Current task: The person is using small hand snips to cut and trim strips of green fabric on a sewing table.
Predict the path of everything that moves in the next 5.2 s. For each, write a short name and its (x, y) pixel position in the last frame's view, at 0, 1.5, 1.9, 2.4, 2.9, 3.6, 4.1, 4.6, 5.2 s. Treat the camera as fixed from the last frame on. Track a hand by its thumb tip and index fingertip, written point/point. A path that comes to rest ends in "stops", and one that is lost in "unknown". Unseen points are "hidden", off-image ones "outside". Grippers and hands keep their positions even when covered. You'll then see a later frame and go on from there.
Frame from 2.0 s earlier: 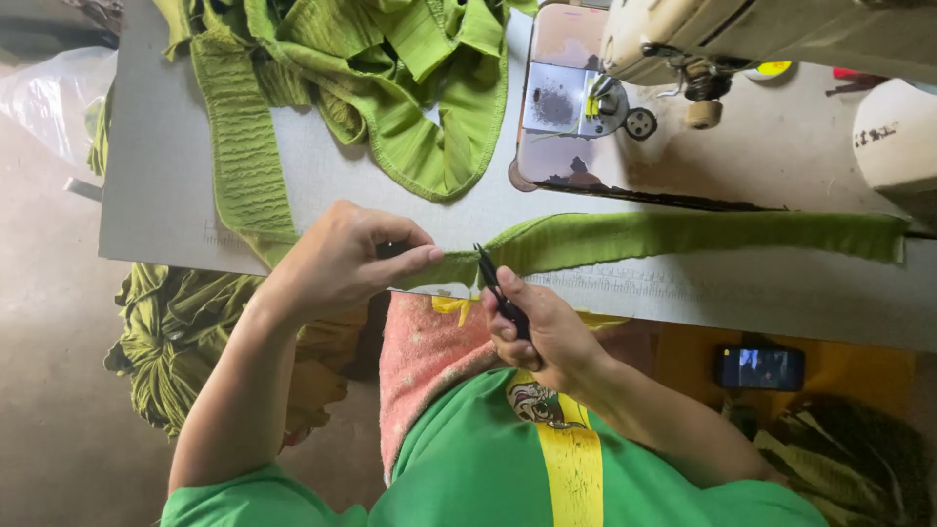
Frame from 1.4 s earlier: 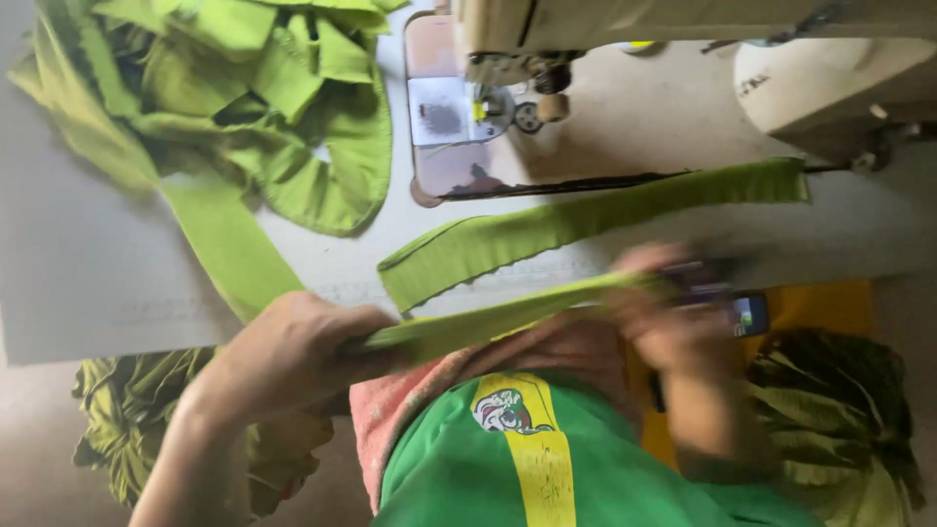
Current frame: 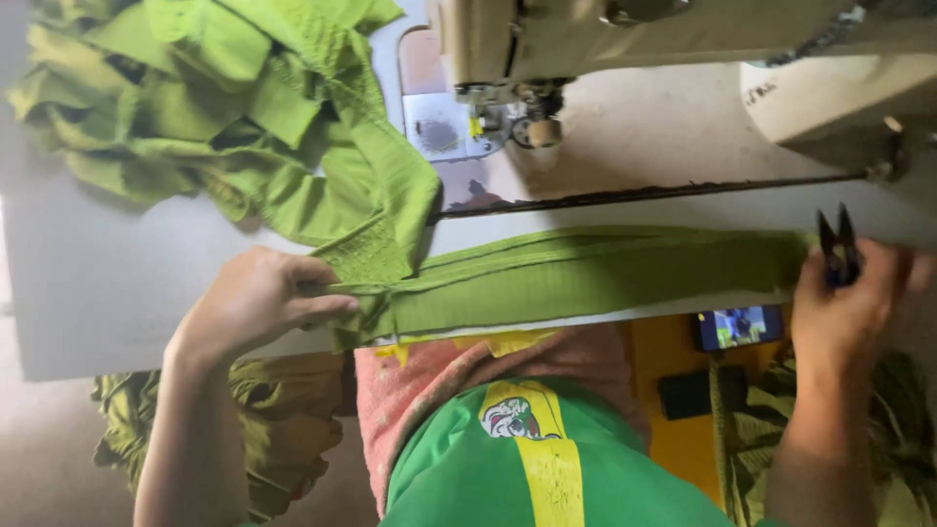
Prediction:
black thread snips: (839, 255) (765, 180) (440, 361) (496, 350) (462, 348) (422, 346) (520, 320) (479, 334) (412, 357)
green fabric strip: (395, 183) (566, 253) (585, 240) (585, 240) hidden hidden hidden hidden hidden
green fabric strip: hidden (325, 185) (307, 199) (304, 251) (586, 248) (579, 236) (579, 236) hidden hidden
green fabric strip: hidden hidden hidden hidden (81, 229) (103, 246) (233, 267) (616, 231) (602, 224)
green fabric strip: hidden hidden hidden hidden hidden hidden hidden (270, 413) (197, 335)
left hand: (359, 312)/(320, 318) (354, 300)/(358, 301) (354, 315)/(355, 313) (394, 400)/(380, 392) (367, 335)/(314, 347) (354, 329)/(345, 331) (385, 376)/(389, 361) (368, 331)/(331, 339) (354, 319)/(360, 319)
right hand: (822, 254)/(854, 244) (742, 171)/(773, 173) (440, 317)/(412, 370) (457, 371)/(461, 350) unknown

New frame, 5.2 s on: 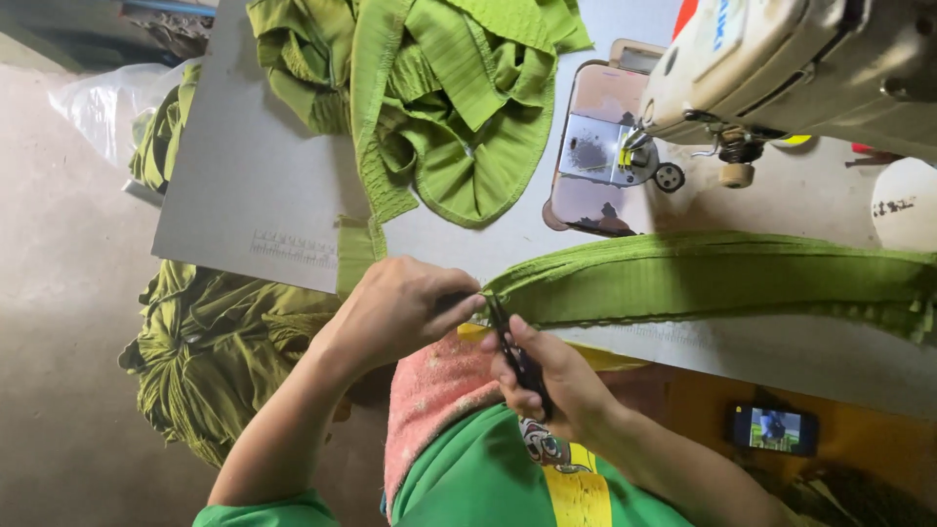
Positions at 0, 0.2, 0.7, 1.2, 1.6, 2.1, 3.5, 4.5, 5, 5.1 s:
black thread snips: (511, 348) (518, 346) (572, 334) (585, 361) (597, 385) (529, 348) hidden (516, 335) (552, 333) (590, 366)
green fabric strip: (356, 263) (356, 255) (374, 297) (741, 300) (717, 274) (717, 274) hidden hidden hidden hidden
green fabric strip: hidden hidden hidden (542, 182) (565, 192) (550, 192) (762, 292) (717, 275) stops
green fabric strip: hidden hidden hidden hidden hidden hidden (523, 177) (482, 193) (486, 206) (475, 236)
left hand: (481, 295)/(478, 298) (474, 292)/(471, 294) (538, 327)/(548, 322) (477, 313)/(445, 324) (478, 296)/(451, 314) (487, 321)/(460, 335) (456, 295)/(450, 306) (477, 297)/(472, 306) (501, 347)/(506, 345) (524, 380)/(532, 364)
right hand: (516, 324)/(489, 355) (520, 320)/(500, 356) (527, 352)/(534, 322) unknown

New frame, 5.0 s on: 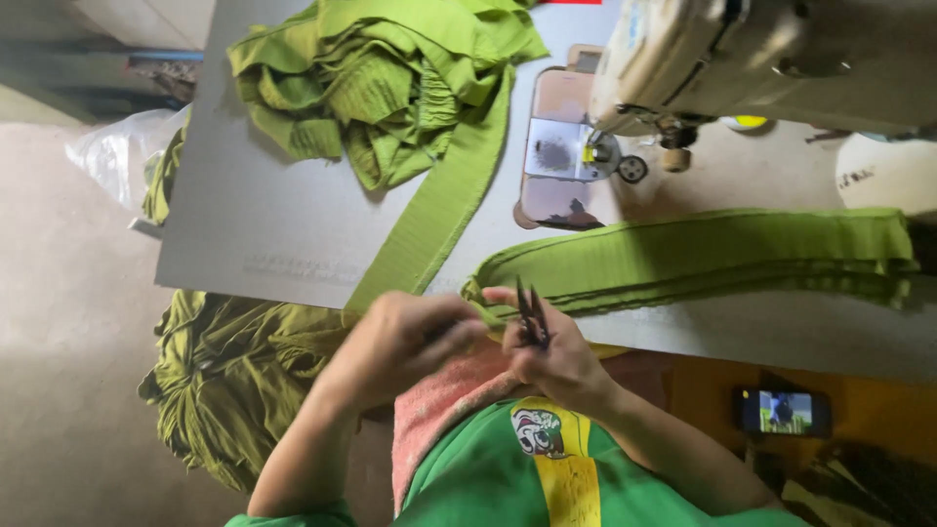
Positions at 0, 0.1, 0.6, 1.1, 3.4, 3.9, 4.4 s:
black thread snips: (531, 318) (568, 346) (531, 343) (498, 341) hidden hidden hidden
green fabric strip: (444, 198) (436, 225) (680, 256) (658, 249) hidden hidden hidden
green fabric strip: hidden hidden (466, 170) (467, 179) (681, 246) hidden hidden
green fabric strip: hidden hidden hidden hidden (709, 307) (687, 273) (677, 274)
green fabric strip: hidden hidden hidden hidden (414, 350) (402, 321) (421, 316)
left hand: (475, 330)/(482, 329) (500, 360)/(508, 345) (471, 294)/(432, 299) (445, 290)/(454, 279) (409, 333)/(428, 306) (417, 245)/(428, 226) (446, 274)/(449, 251)
right hand: (515, 316)/(499, 334) (546, 337)/(550, 335) (822, 258)/(863, 239) (504, 306)/(473, 344) unknown

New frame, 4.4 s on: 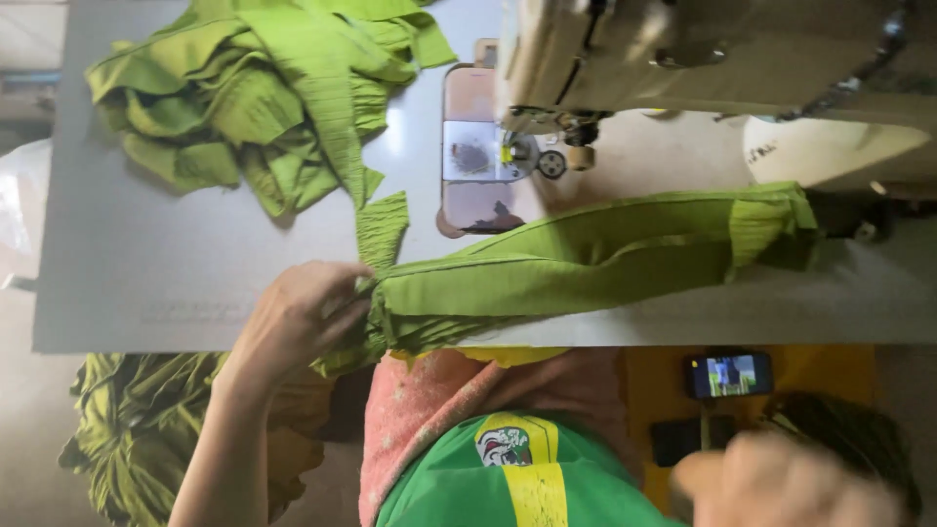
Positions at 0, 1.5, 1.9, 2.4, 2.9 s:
black thread snips: hidden (423, 336) (485, 353) (701, 218) (659, 224)
green fabric strip: (600, 278) (590, 236) (590, 236) hidden hidden
green fabric strip: (344, 356) (344, 359) (375, 406) (546, 234) (457, 268)
left hand: (368, 307)/(366, 282) (369, 313)/(378, 316) (398, 390)/(398, 361) unknown

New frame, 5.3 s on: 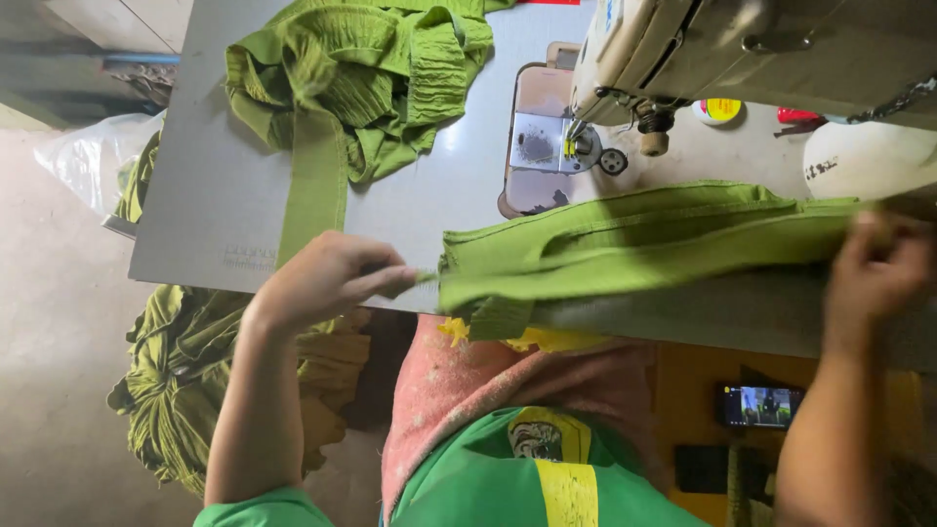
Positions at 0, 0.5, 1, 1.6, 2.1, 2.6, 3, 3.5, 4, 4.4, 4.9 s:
black thread snips: hidden hidden (461, 319) (784, 349) (913, 233) (509, 341) (464, 325) (622, 290) (579, 319) (543, 344) (449, 310)
green fabric strip: (315, 183) (314, 188) (301, 197) (492, 356) (658, 236) (648, 235) (648, 235) (648, 235) hidden hidden hidden
green fabric strip: hidden hidden hidden hidden (243, 205) (238, 201) (228, 215) (335, 240) (651, 250) (635, 235) (635, 235)
left hand: (409, 283)/(397, 294) (410, 257)/(404, 271) (406, 264)/(401, 289) (498, 375)/(456, 380) (422, 263)/(398, 289) (419, 287)/(405, 279) (414, 294)/(418, 295) (446, 338)/(438, 316) (421, 282)/(389, 285) (394, 264)/(401, 255) (403, 276)/(405, 279)
right hand: (846, 215)/(858, 229) (840, 217)/(865, 212) (462, 282)/(436, 322) (717, 321)/(740, 311) (886, 229)/(921, 228) (524, 303)/(476, 341) (464, 291)/(442, 337) (569, 282)/(587, 273) (868, 213)/(885, 215) (548, 300)/(501, 326) (444, 270)/(420, 309)

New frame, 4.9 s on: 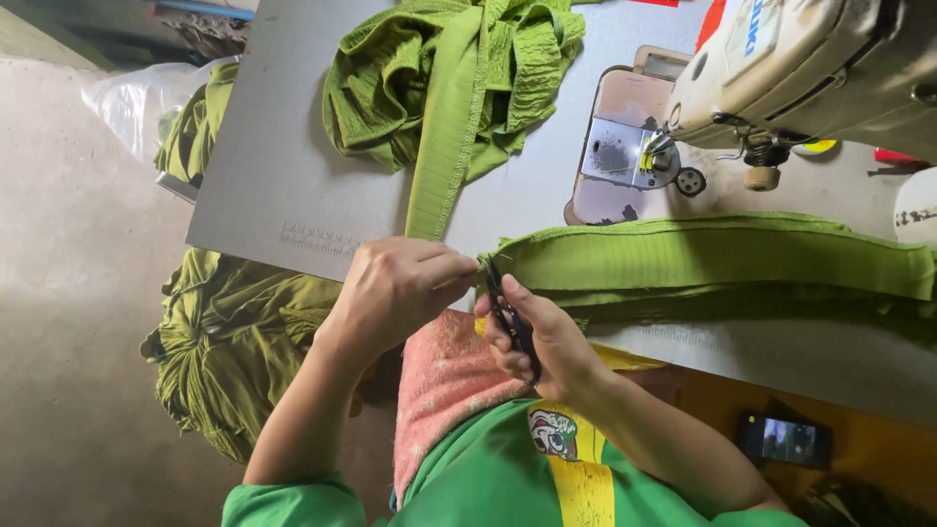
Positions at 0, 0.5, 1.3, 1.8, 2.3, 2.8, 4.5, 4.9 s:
black thread snips: (508, 315) (511, 313) (546, 344) (570, 364) (553, 324) outside hidden (518, 346)
green fabric strip: (447, 132) (449, 132) (704, 299) (717, 268) (717, 268) hidden hidden hidden
green fabric strip: hidden hidden (409, 241) (421, 288) (403, 266) (710, 283) hidden hidden
green fabric strip: hidden hidden hidden (404, 120) (404, 120) (379, 152) (689, 269) (678, 263)
green fabric strip: hidden hidden hidden hidden hidden hidden (311, 257) (345, 209)
left hand: (467, 274)/(469, 278) (473, 281)/(471, 285) (438, 280)/(437, 274) (467, 266)/(462, 274) (503, 337)/(506, 337) (482, 283)/(440, 292) (486, 273)/(466, 259) (454, 282)/(470, 268)
right hand: (508, 273)/(476, 308) (510, 277)/(489, 318) outside (576, 320)/(528, 352) (551, 343)/(508, 308) outside unknown

